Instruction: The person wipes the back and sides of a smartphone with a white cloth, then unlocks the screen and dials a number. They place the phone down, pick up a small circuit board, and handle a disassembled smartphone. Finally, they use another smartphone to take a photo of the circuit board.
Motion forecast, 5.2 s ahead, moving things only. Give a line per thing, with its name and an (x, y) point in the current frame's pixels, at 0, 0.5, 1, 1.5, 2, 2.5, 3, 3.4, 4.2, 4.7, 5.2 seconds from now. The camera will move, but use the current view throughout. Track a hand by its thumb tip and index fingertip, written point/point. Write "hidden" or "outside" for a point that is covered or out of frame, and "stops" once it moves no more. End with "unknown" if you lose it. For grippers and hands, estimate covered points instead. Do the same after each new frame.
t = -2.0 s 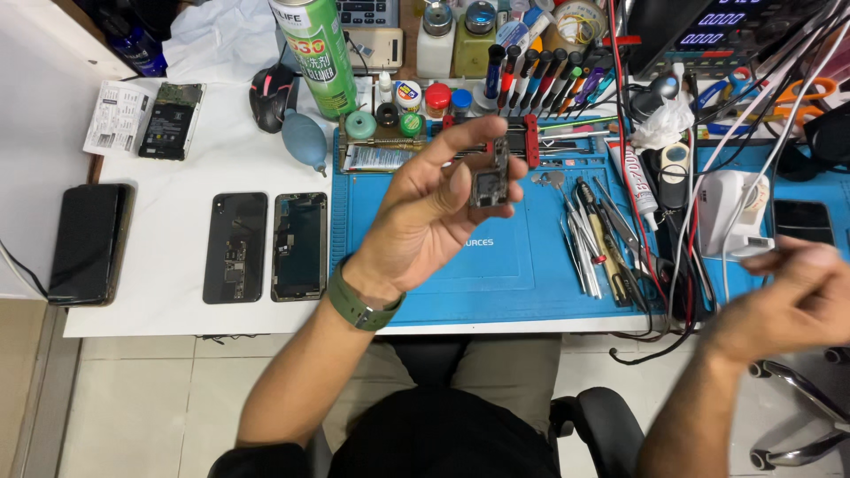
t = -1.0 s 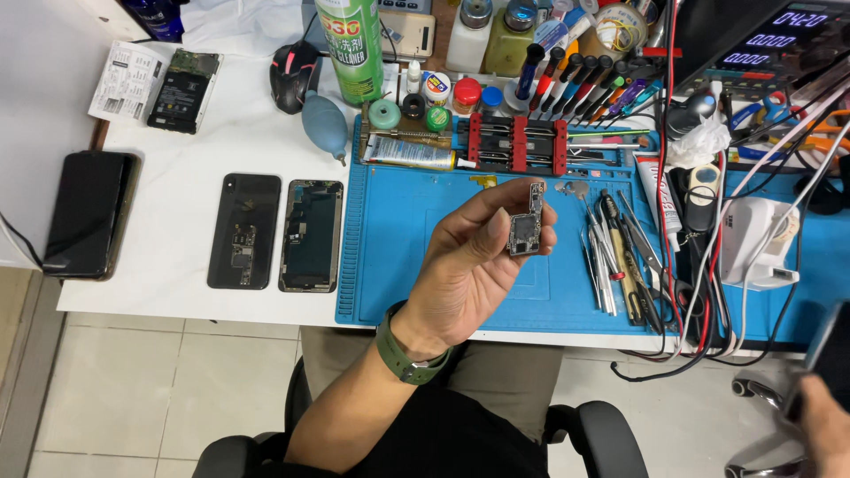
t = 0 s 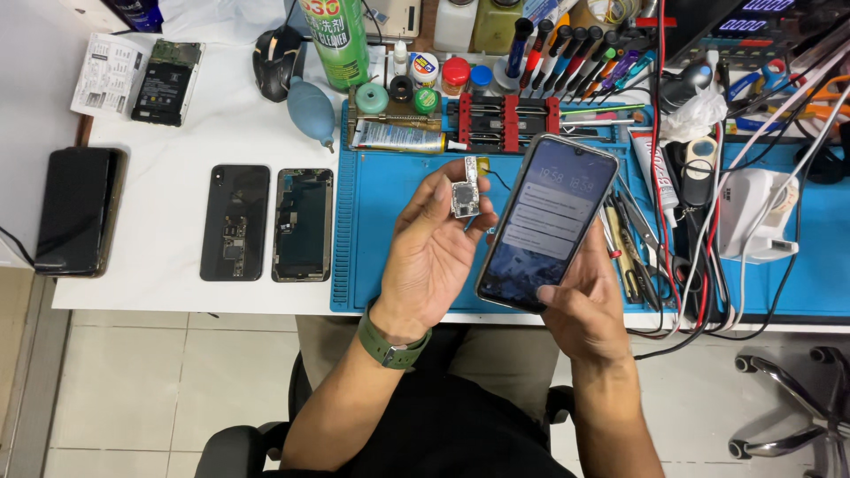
small circuit board: (466, 194) (460, 199) (454, 200) (455, 203) (459, 200) (471, 193) (474, 187) (495, 170) (528, 167) (534, 170) (521, 162)
smartphone in a clear case: (547, 223) (543, 225) (536, 225) (530, 229) (537, 228) (567, 224) (582, 244) (598, 261) (619, 296) (625, 294) (522, 297)
left hand: (447, 194)/(469, 174) (441, 198)/(463, 178) (434, 198)/(458, 179) (435, 201)/(458, 182) (437, 201)/(462, 183) (451, 196)/(470, 172) (452, 197)/(473, 173) (474, 191)/(494, 156) (506, 179)/(529, 152) (510, 183)/(534, 158) (500, 171)/(520, 152)
right hand: (543, 294)/(570, 198) (602, 237)/(571, 188) (531, 294)/(561, 202) (518, 289)/(557, 199) (554, 263)/(567, 201) (595, 294)/(592, 200) (590, 338)/(611, 221) (651, 365)/(629, 238) (605, 422)/(666, 270) (588, 408)/(672, 275) (503, 394)/(576, 267)

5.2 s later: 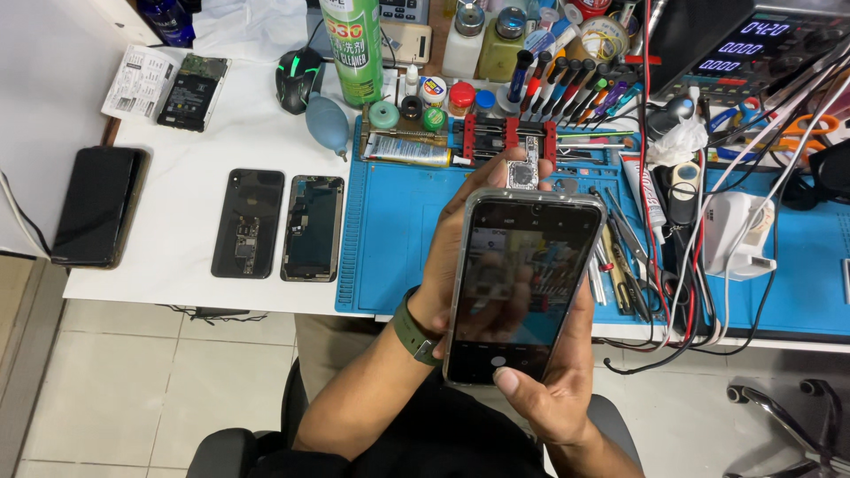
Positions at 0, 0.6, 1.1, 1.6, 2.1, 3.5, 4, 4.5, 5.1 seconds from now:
small circuit board: (523, 170) (542, 180) (548, 181) (551, 182) (541, 180) (535, 156) (530, 161) (536, 159) (528, 167)
smartphone in a clear case: (522, 289) (532, 295) (537, 293) (538, 294) (524, 295) (508, 265) (516, 273) (517, 271) (510, 273)
left hand: (504, 177)/(523, 162) (520, 193)/(545, 169) (529, 195)/(552, 174) (529, 195)/(555, 176) (518, 200)/(539, 174) (483, 201)/(531, 174) (524, 260)/(517, 173) (534, 260)/(526, 174) (508, 253)/(517, 177)
right hand: (503, 378)/(571, 266) (509, 388)/(585, 273) (512, 386)/(587, 269) (511, 390)/(588, 272) (531, 366)/(569, 268) (525, 325)/(557, 243) (530, 337)/(571, 249) (522, 330)/(572, 248) (534, 317)/(548, 261)

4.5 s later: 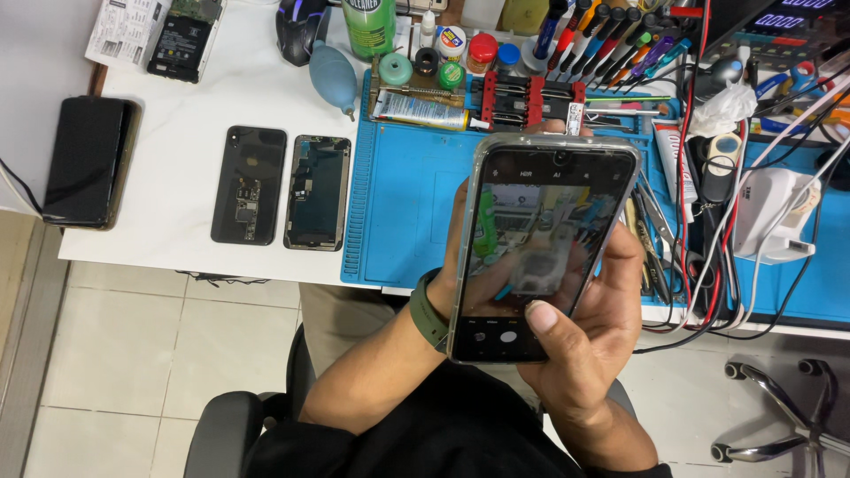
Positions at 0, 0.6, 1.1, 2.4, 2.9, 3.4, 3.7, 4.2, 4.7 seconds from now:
small circuit board: (572, 122) (563, 132) (558, 140) (532, 132) (533, 137) (525, 132) (523, 134) (546, 158) (541, 121)
smartphone in a clear case: (541, 250) (534, 253) (532, 259) (533, 275) (534, 276) (538, 287) (546, 293) (539, 287) (513, 270)
left hand: (562, 240)/(558, 140) (534, 231)/(548, 143) (517, 274)/(535, 157) (507, 140)/(534, 119) (509, 143)/(536, 124) (503, 141)/(527, 120) (504, 143)/(526, 123) (519, 176)/(545, 155) (490, 174)/(517, 182)
right hand: (544, 315)/(602, 226) (559, 302)/(576, 240) (562, 312)/(580, 245) (543, 324)/(575, 257) (550, 330)/(577, 258) (557, 343)/(582, 272) (565, 352)/(591, 278) (570, 351)/(587, 267) (526, 388)/(598, 211)

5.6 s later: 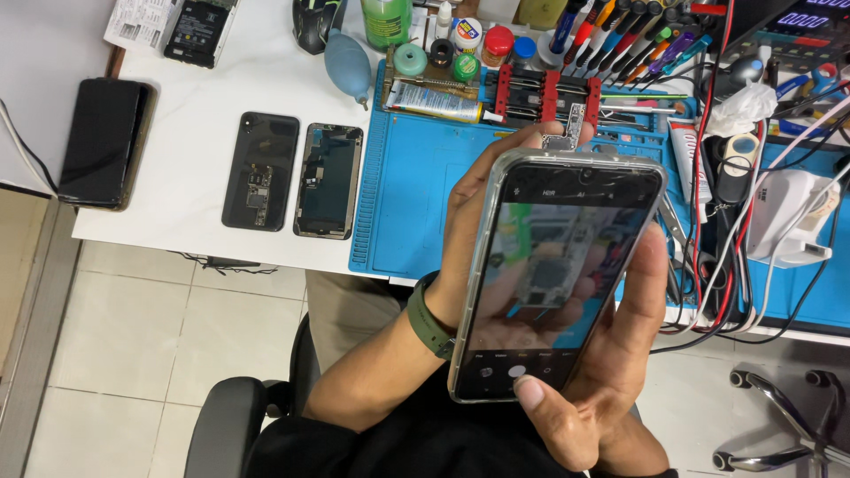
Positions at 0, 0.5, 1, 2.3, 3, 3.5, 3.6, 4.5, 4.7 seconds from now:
small circuit board: (564, 135) (563, 137) (560, 142) (563, 144) (563, 143) (564, 143) (563, 144) (562, 142) (546, 114)
smartphone in a clear case: (552, 275) (558, 279) (563, 286) (563, 287) (561, 288) (562, 287) (562, 287) (555, 286) (537, 261)
left hand: (535, 156)/(556, 138) (538, 154)/(555, 138) (539, 148)/(557, 136) (539, 149)/(562, 136) (539, 149)/(560, 137) (539, 153)/(562, 137) (539, 152)/(561, 137) (538, 154)/(558, 137) (511, 162)/(529, 149)
right hand: (534, 392)/(659, 245) (533, 396)/(666, 251) (534, 402)/(679, 259) (533, 401)/(679, 262) (533, 400)/(679, 262) (534, 400)/(678, 263) (533, 400)/(678, 263) (541, 397)/(656, 244) (565, 348)/(602, 199)

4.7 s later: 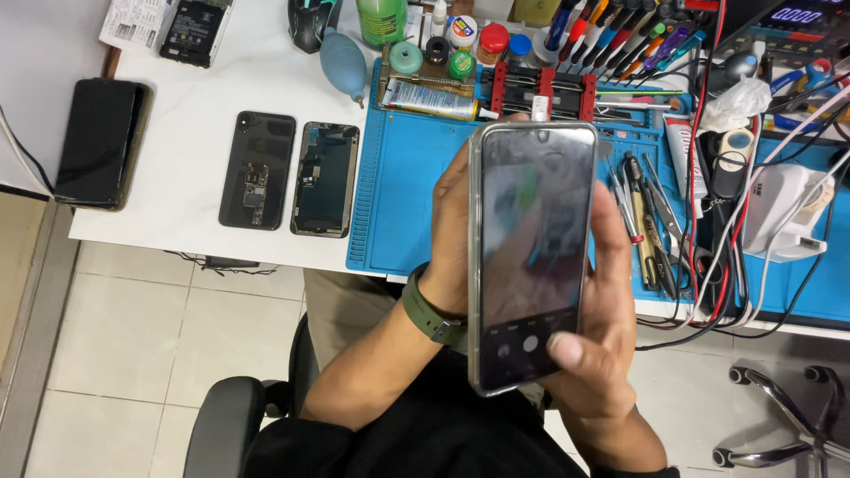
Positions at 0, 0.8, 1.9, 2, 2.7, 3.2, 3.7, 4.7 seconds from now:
small circuit board: (539, 110) (468, 202) (472, 239) (470, 250) (461, 259) (466, 202) (477, 116) (423, 184)
smartphone in a clear case: (531, 256) (557, 206) (616, 338) (660, 378) outside outside stops
left hand: (505, 158)/(523, 145) (449, 212)/(463, 194) (450, 247)/(468, 227) (448, 257)/(466, 238) (441, 268)/(454, 252) (446, 209)/(458, 194) (451, 127)/(466, 105) (406, 195)/(415, 181)
right hand: (559, 343)/(596, 195) (535, 309)/(612, 189) (631, 274)/(566, 250) (661, 291)/(592, 264) outside (834, 260)/outside (798, 246)/outside (784, 194)/(801, 189)

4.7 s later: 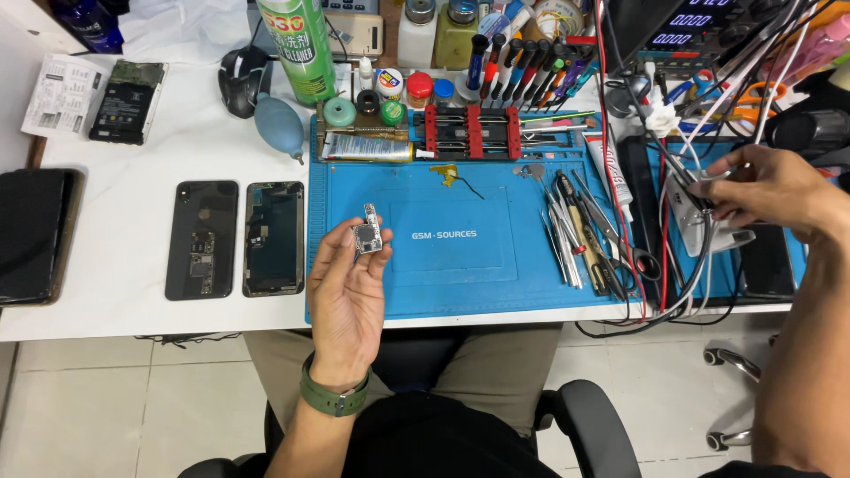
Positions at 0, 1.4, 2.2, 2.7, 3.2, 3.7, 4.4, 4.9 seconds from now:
small circuit board: (368, 234) (384, 238) stops
bunch of black and white tape rolls: hidden (686, 169) (604, 44) hidden hidden hidden hidden hidden
left hand: (352, 247)/(359, 232) (370, 251)/(374, 237) stops
right hand: (696, 194)/(708, 187) (682, 196)/(695, 188) (620, 49)/(631, 40) (559, 70)/(562, 62) (586, 102)/(554, 69) (599, 101)/(566, 72) (622, 107)/(626, 81) (609, 83)/(654, 90)

